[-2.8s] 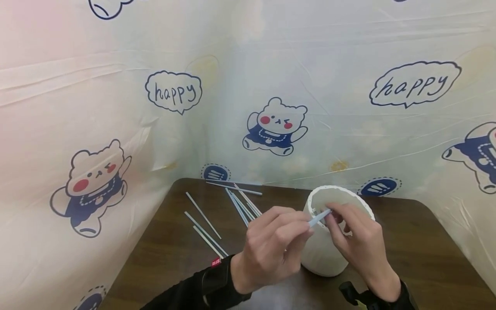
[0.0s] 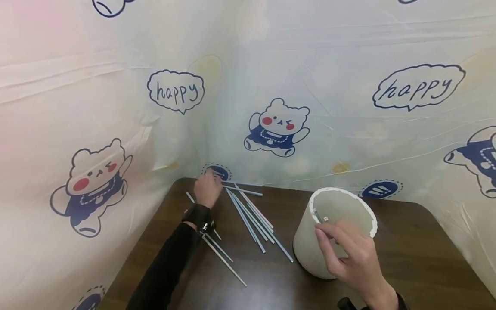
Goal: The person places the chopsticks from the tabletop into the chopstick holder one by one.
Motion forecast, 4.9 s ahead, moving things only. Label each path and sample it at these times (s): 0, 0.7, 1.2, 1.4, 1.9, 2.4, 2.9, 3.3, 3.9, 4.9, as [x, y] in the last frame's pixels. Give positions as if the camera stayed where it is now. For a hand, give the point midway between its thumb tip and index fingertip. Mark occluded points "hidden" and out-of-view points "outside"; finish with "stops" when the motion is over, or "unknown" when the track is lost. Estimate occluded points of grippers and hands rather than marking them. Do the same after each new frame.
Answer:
light blue chopstick: [205, 217] [205, 217] [201, 218] [201, 217] [201, 216] [200, 213] [209, 193] [224, 185] [241, 177] [302, 215]
left hand: [214, 176] [183, 193] [183, 197] [183, 197] [183, 197] [184, 189] [193, 160] [208, 142] [231, 131] [306, 208]
right hand: [317, 235] [308, 246] [310, 246] [309, 246] [308, 248] [309, 246] [310, 246] [312, 246] [310, 247] [292, 256]

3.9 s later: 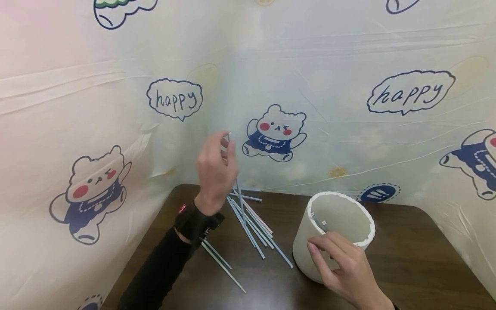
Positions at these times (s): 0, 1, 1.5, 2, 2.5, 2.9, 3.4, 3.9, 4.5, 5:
light blue chopstick: [236, 178] [298, 217] [306, 236] [316, 235] [332, 221] [341, 222] [341, 231] hidden hidden hidden
left hand: [229, 136] [301, 209] [301, 235] [303, 236] [323, 222] [330, 223] [336, 238] [314, 221] [217, 184] [187, 206]
right hand: [308, 250] [291, 259] [295, 267] [323, 244] [339, 229] [343, 228] [341, 233] [336, 235] [325, 244] [315, 247]

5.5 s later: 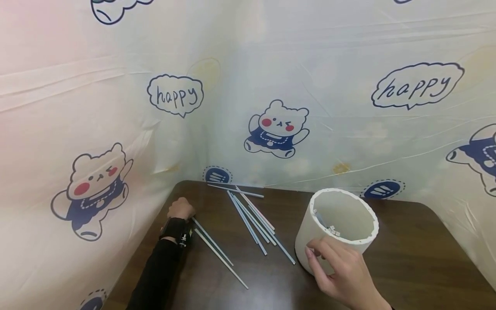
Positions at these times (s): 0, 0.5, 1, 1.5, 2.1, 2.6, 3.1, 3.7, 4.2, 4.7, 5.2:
light blue chopstick: [210, 239] [213, 238] [216, 227] [223, 203] [247, 202] [285, 245] [301, 263] [333, 239] [341, 221] [334, 216] [324, 218]
left hand: [186, 213] [190, 211] [193, 194] [202, 167] [218, 166] [265, 232] [298, 280] [323, 266] [329, 234] [320, 227] [316, 227]
right hand: [307, 254] [307, 256] [310, 255] [311, 253] [308, 249] [290, 254] [302, 259] [338, 228] [342, 220] [332, 220] [325, 221]

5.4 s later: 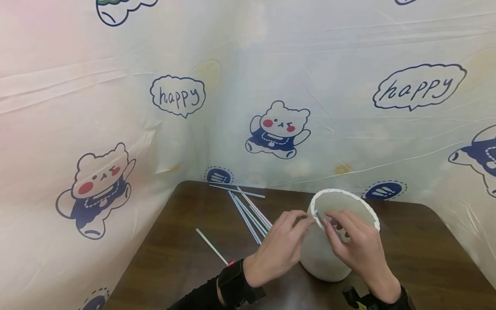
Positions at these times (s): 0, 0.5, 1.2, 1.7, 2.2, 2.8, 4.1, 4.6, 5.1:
pale green chopstick: [222, 257] [222, 257] [222, 257] [215, 272] [220, 259] [224, 219] [286, 258] [321, 252] [343, 232]
left hand: [311, 228] [257, 214] [195, 233] [197, 234] [206, 215] [213, 182] unknown
right hand: [326, 222] [328, 227] [298, 252] [294, 258] [298, 255] [297, 249] [293, 256] [331, 235] [344, 226]

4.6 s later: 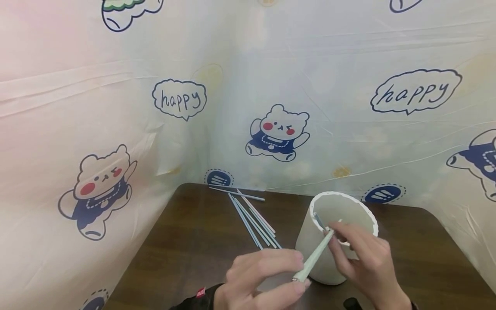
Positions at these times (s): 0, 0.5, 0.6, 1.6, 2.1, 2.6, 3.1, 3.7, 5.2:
pale green chopstick: [319, 251] [342, 233] [342, 231] [344, 233] hidden hidden hidden hidden hidden
light blue chopstick: [237, 194] [237, 194] [237, 194] [237, 194] [237, 194] [237, 194] [238, 190] [236, 186] [275, 161]
left hand: [304, 292] [338, 251] [341, 246] [342, 238] [279, 191] [260, 195] [259, 199] [260, 196] [274, 193]
right hand: [330, 235] [342, 227] [342, 227] [343, 234] [338, 238] [315, 254] [308, 259] [310, 259] [321, 235]

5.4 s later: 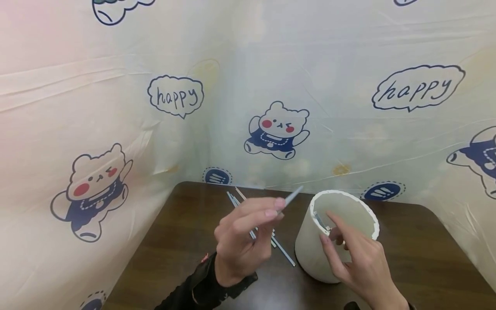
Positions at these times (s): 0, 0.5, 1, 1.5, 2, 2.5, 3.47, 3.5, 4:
light blue chopstick: [290, 198] [315, 243] [326, 224] [338, 200] [336, 203] [334, 209] hidden hidden hidden
left hand: [275, 218] [291, 268] [302, 239] [332, 201] [329, 197] [328, 207] [266, 185] [264, 185] [255, 194]
right hand: [324, 230] [323, 235] [333, 222] [339, 209] [336, 213] [332, 218] [326, 232] [323, 236] [283, 281]

